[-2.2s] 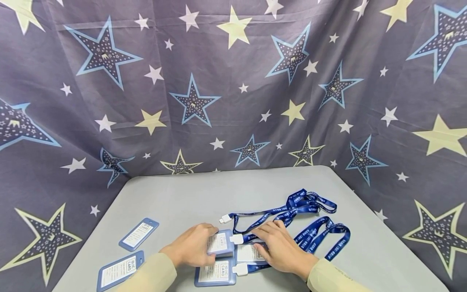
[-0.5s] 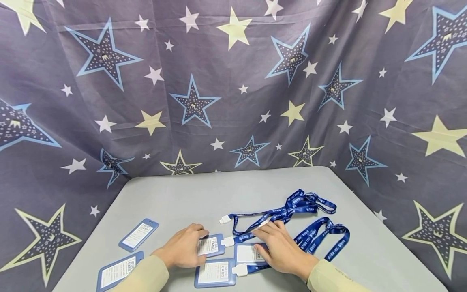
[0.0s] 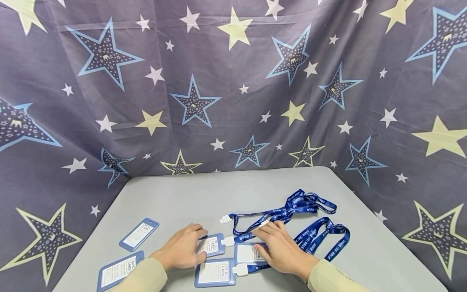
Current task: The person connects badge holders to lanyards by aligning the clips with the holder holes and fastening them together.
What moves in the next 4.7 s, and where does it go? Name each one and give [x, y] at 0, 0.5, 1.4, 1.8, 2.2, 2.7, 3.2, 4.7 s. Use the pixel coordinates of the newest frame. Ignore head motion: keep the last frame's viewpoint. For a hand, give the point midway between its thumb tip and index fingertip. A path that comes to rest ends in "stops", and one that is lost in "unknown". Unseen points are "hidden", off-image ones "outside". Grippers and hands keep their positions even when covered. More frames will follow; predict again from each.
left hand: [201, 241] [201, 241] [199, 245] [199, 247] [203, 250] stops
right hand: [247, 238] [246, 238] [243, 233] [241, 227] [238, 223] [231, 219] [226, 217] [224, 223]

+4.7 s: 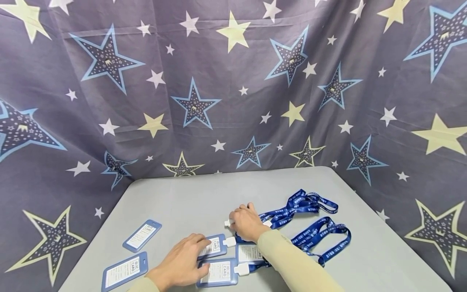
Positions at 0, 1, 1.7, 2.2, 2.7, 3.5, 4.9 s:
left hand: [205, 252] [202, 247] [192, 242] [182, 238] [174, 233] [165, 228] [143, 230]

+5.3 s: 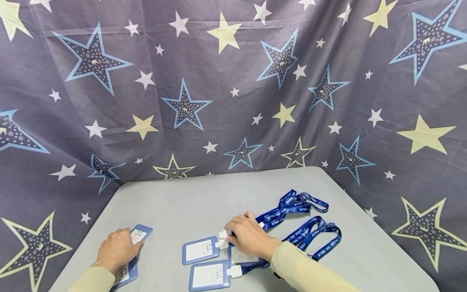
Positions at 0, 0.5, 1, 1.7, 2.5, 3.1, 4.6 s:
blue badge holder: [136, 238] [139, 239] [147, 235] [164, 235] [177, 238] [184, 241] [197, 247]
left hand: [132, 238] [134, 242] [142, 236] [161, 234] [175, 238] [182, 240] [194, 246]

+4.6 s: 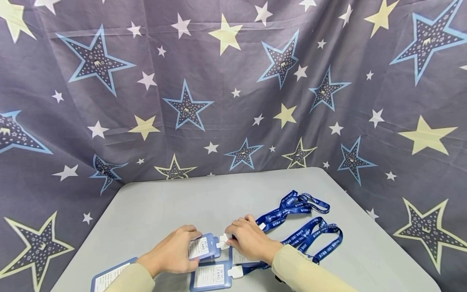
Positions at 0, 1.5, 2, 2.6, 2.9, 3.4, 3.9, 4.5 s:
right hand: [221, 237] [218, 242] [218, 243] [219, 243] [219, 243] [219, 245] stops

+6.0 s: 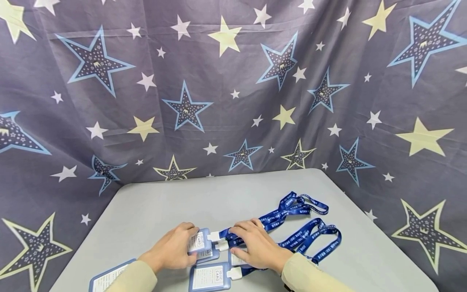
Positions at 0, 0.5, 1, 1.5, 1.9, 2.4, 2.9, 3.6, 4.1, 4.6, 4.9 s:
blue badge holder: [196, 242] [191, 237] [183, 235] [180, 235] [178, 237] [175, 237] stops
blue lanyard with white clip: [266, 217] [266, 219] [263, 220] [261, 220] [251, 224] stops
left hand: [192, 239] [188, 236] [180, 234] [176, 234] [173, 234] [180, 232] [185, 233] [189, 236] [192, 238] stops
right hand: [224, 238] [226, 239] [227, 240] [226, 241] [226, 242] [227, 241] [231, 237] [246, 226] [251, 223] [252, 226] [253, 227]

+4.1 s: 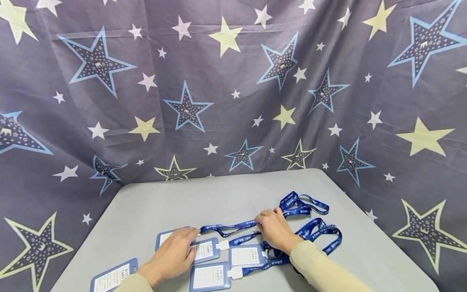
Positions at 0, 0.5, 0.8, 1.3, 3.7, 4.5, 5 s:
blue badge holder: [114, 277] [114, 277] [114, 277] [114, 277] [122, 275] stops
left hand: [193, 238] [192, 239] [191, 241] [189, 241] [123, 280] [119, 282] [118, 281]

